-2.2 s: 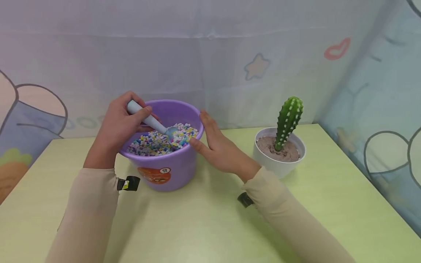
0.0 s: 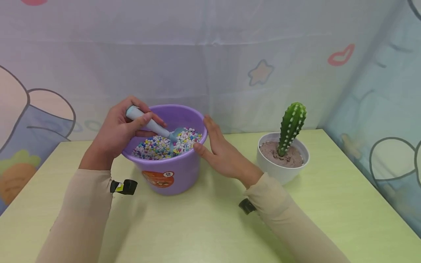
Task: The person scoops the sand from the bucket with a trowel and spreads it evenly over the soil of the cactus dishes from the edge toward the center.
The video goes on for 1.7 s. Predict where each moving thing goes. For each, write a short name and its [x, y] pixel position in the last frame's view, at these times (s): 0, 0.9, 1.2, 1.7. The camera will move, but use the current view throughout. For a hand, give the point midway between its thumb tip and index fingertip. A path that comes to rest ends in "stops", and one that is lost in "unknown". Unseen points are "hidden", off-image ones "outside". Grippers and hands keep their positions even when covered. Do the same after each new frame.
light blue toy trowel: [160, 130] [158, 130] [155, 131] [149, 129]
left hand: [152, 116] [148, 113] [144, 113] [129, 113]

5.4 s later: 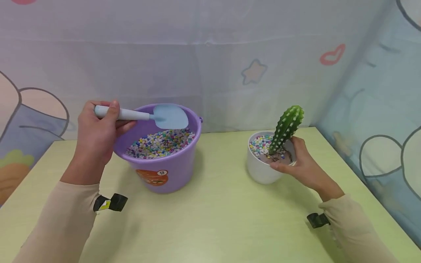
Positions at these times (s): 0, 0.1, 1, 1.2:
light blue toy trowel: [145, 116] [141, 117] [142, 131] [141, 129]
left hand: [119, 105] [118, 106] [128, 107] [130, 106]

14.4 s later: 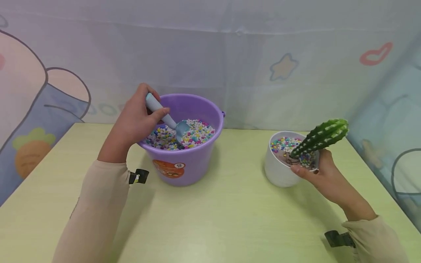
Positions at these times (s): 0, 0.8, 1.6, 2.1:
light blue toy trowel: [168, 120] [169, 120] [168, 119] [150, 104]
left hand: [165, 108] [165, 106] [164, 105] [151, 90]

